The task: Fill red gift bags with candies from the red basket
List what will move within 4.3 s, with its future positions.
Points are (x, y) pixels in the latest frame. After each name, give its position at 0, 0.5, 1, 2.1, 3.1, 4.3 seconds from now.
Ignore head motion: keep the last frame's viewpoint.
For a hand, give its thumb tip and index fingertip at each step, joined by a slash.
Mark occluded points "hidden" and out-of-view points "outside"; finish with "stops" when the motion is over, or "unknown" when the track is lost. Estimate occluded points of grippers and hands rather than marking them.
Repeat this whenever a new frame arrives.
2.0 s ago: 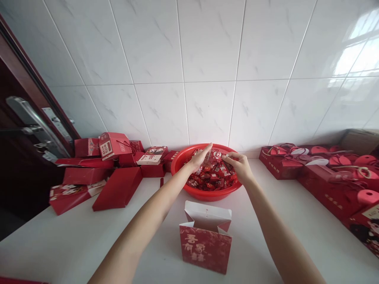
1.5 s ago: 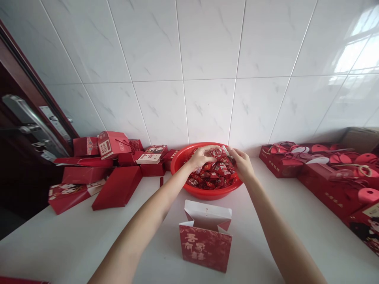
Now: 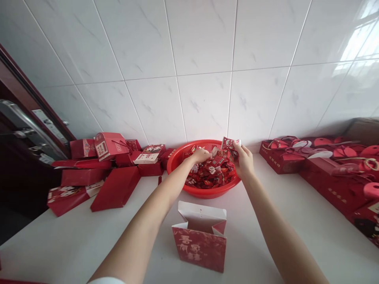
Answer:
bunch of red wrapped candies: (230, 147) (230, 149) (230, 148) (229, 148) (218, 172) (240, 164)
left hand: (211, 157)/(211, 156) (215, 174)/(219, 158) (210, 167)/(215, 159) (209, 147)/(212, 143) (185, 171)/(193, 174) (193, 188)/(197, 181)
right hand: (232, 141)/(233, 146) (231, 141)/(233, 147) (231, 141)/(233, 147) (230, 142)/(231, 146) (214, 166)/(214, 166) (229, 157)/(235, 162)

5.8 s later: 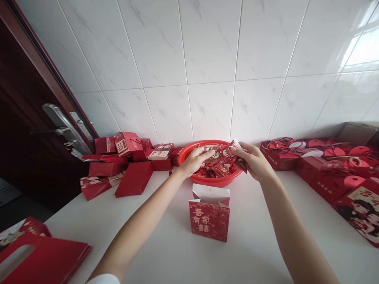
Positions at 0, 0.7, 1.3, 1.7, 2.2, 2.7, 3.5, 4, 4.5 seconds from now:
red gift bag with Chinese characters: (210, 215) (210, 215) (213, 211) (216, 208) (217, 207) (217, 207) (218, 201) (221, 201) (223, 209)
bunch of red wrapped candies: (235, 155) (233, 171) (230, 185) (226, 178) (220, 175) hidden hidden hidden hidden
left hand: (216, 150)/(220, 151) (204, 193)/(204, 198) (213, 201)/(217, 183) (216, 198)/(219, 181) (217, 196)/(220, 183) (217, 196)/(219, 183) (214, 183)/(219, 181) (215, 193)/(217, 167) (217, 194)/(217, 180)
right hand: (230, 148)/(230, 149) (227, 167)/(228, 167) (220, 184)/(222, 184) (217, 177)/(217, 176) (217, 167)/(214, 171) (205, 161)/(219, 175) (231, 159)/(232, 161) (228, 192)/(224, 185) (232, 192)/(230, 193)

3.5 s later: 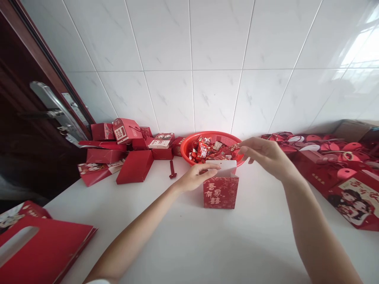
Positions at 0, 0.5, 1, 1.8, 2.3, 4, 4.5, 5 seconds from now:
red gift bag with Chinese characters: (220, 188) (223, 189) (226, 196) (227, 199) (264, 173) hidden hidden hidden
plain red gift bag with oval window: (135, 166) (135, 166) (135, 166) (135, 166) (135, 166) (135, 166) (138, 163) (173, 178)
left hand: (219, 171)/(222, 169) (218, 180)/(221, 156) (221, 181)/(220, 168) (222, 178)/(221, 182) (224, 191)/(226, 189) (186, 165)/(189, 163) (146, 173)/(126, 163) unknown
right hand: (239, 147)/(237, 150) (232, 179)/(226, 173) (236, 179)/(233, 181) (241, 179)/(245, 189) (287, 161)/(290, 173) (256, 195)/(253, 196) (238, 203)/(235, 206) (222, 206)/(225, 179)

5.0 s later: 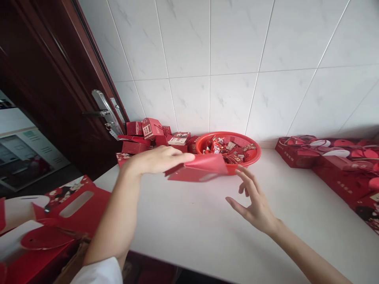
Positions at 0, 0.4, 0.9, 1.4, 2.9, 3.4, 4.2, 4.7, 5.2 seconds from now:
plain red gift bag with oval window: (186, 168) (226, 187) (224, 180) (223, 182) (219, 185) stops
bunch of candies with white and red packet: hidden hidden hidden hidden hidden hidden (233, 147) (241, 143) (241, 141)
right hand: (230, 196)/(234, 172) (237, 186)/(234, 176) (234, 188)/(231, 178) (231, 192)/(228, 181) (231, 158)/(230, 153) (237, 141)/(234, 145) (231, 153)/(232, 148) (241, 140)/(242, 140) (238, 139)/(239, 139)

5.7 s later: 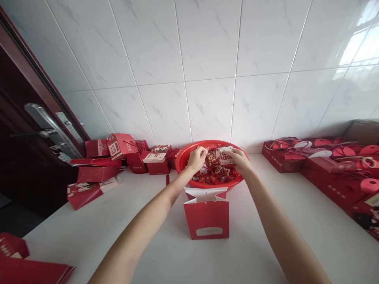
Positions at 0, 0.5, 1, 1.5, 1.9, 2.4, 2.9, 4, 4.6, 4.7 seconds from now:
bunch of candies with white and red packet: (226, 156) (238, 148) stops
left hand: (206, 151)/(207, 156) (219, 161)/(221, 162) (214, 173)/(218, 172) (211, 169)/(218, 169) unknown
right hand: (221, 151)/(222, 152) (237, 143)/(239, 144) (240, 145)/(241, 145) (240, 145)/(241, 145) (239, 145)/(240, 146) stops

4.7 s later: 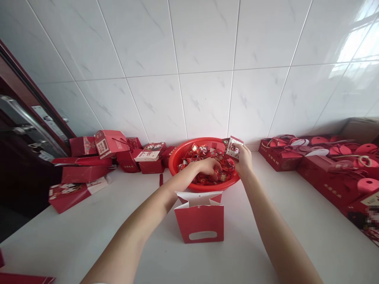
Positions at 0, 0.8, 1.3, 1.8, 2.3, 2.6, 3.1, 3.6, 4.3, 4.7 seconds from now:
bunch of candies with white and red packet: (234, 148) (233, 148) (224, 149) (244, 167) (239, 168) (237, 170) (230, 178) (232, 179) (214, 187) (202, 192)
small red wrapped candy: hidden (211, 149) (194, 147) hidden hidden hidden hidden hidden hidden hidden
left hand: (215, 180)/(221, 174) (214, 152)/(218, 148) (200, 147)/(204, 139) (196, 198)/(206, 194) (198, 197)/(208, 185) (196, 195)/(203, 198) (197, 191)/(203, 188) (201, 203)/(206, 189) (200, 213)/(207, 186) (198, 213)/(205, 189)
right hand: (233, 144)/(234, 144) (231, 143)/(232, 143) (219, 143)/(220, 139) (237, 161)/(236, 151) (231, 162)/(230, 153) (230, 166)/(229, 159) (222, 175)/(217, 167) (224, 178)/(218, 169) (209, 192)/(206, 186) (197, 195)/(199, 188)

